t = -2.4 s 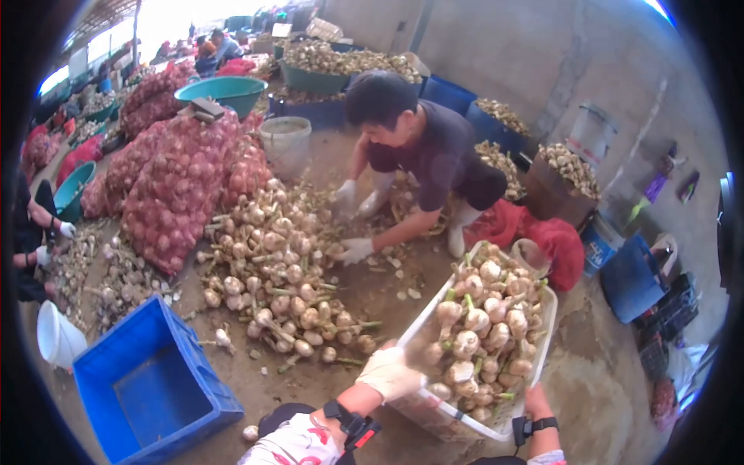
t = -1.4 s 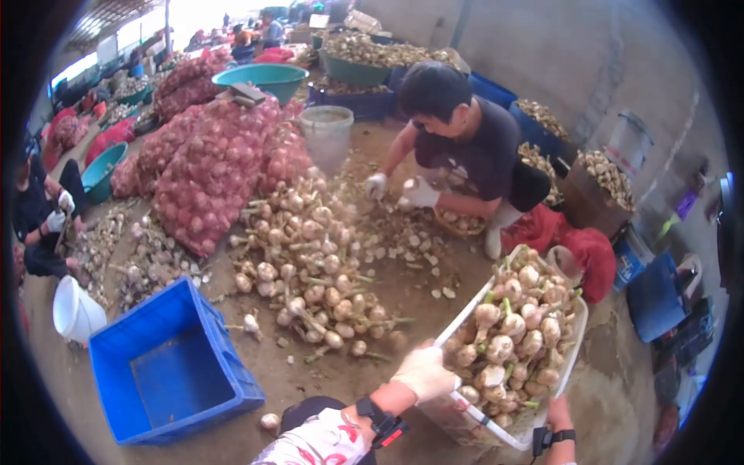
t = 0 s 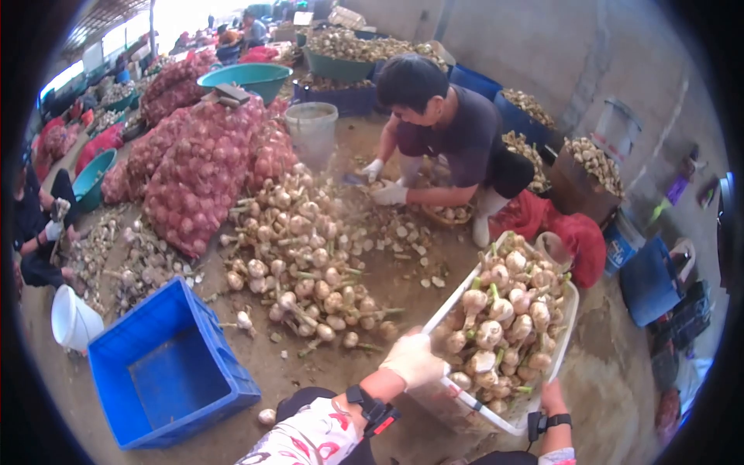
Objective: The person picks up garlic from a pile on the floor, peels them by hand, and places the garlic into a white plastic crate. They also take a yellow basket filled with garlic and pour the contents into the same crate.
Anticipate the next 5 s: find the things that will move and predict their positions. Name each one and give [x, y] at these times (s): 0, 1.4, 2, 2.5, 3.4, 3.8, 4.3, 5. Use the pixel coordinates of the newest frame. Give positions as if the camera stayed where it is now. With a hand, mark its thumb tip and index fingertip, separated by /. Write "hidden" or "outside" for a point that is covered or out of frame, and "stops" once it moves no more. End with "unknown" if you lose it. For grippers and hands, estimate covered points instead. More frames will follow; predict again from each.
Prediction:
white plastic crate of garlic: [499, 334] [499, 334] [500, 334] [500, 332] [500, 332] [500, 333] [512, 334] [508, 356]
left hand: [443, 367]/[427, 343] [444, 367]/[427, 344] [447, 368]/[431, 342] [448, 371]/[434, 339] [445, 366]/[431, 339] [446, 364]/[430, 340] [444, 355]/[419, 333] [438, 350]/[418, 327]
right hand: [543, 383]/[546, 380] [542, 382]/[545, 380] [542, 383]/[545, 380] [540, 383]/[544, 380] [540, 384]/[543, 382] [540, 383]/[542, 383] [550, 389]/[551, 387] [560, 393]/[561, 386]

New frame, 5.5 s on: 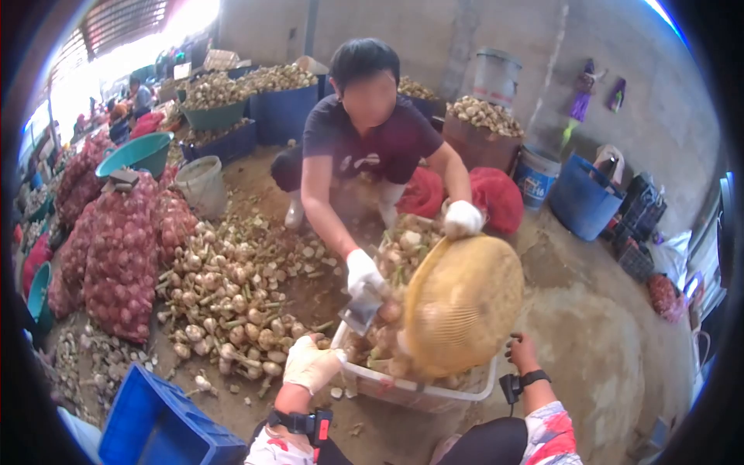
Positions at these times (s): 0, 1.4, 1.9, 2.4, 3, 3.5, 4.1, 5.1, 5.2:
white plastic crate of garlic: [413, 325] [432, 314] stops
left hand: [339, 350]/[318, 338] [350, 362]/[334, 346] [353, 362]/[336, 348] [352, 361]/[340, 349] [356, 363]/[339, 348] stops
right hand: [509, 343]/[510, 335] [504, 343]/[498, 340] [509, 322]/[506, 316] [478, 325]/[483, 321] [523, 316]/[524, 318] [495, 339]/[502, 327] [475, 371]/[486, 350] [483, 316]/[490, 310] [483, 292]/[489, 283]

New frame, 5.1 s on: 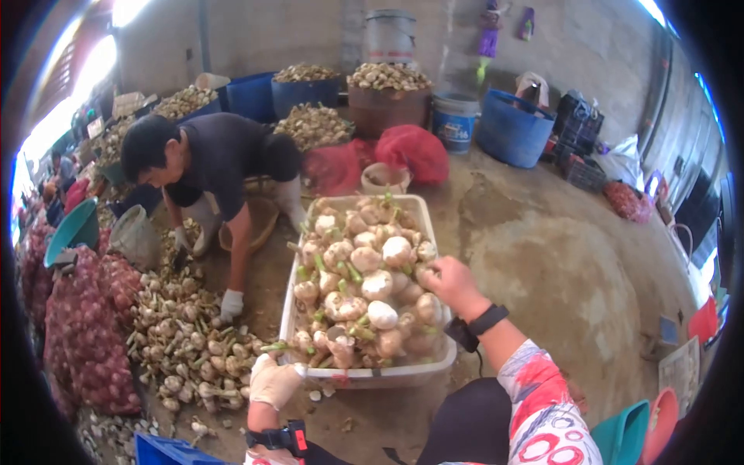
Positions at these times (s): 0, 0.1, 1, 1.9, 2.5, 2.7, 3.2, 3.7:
white plastic crate of garlic: [366, 292] [367, 291] [348, 296] [358, 298] [349, 302] [349, 300] [354, 302] [356, 305]
right hand: [417, 282]/[425, 272] [408, 257]/[414, 245] [383, 281]/[386, 279] [448, 297]/[450, 297] [438, 285]/[438, 290] [437, 285]/[437, 289] [452, 288]/[451, 292] [452, 292]/[448, 292]

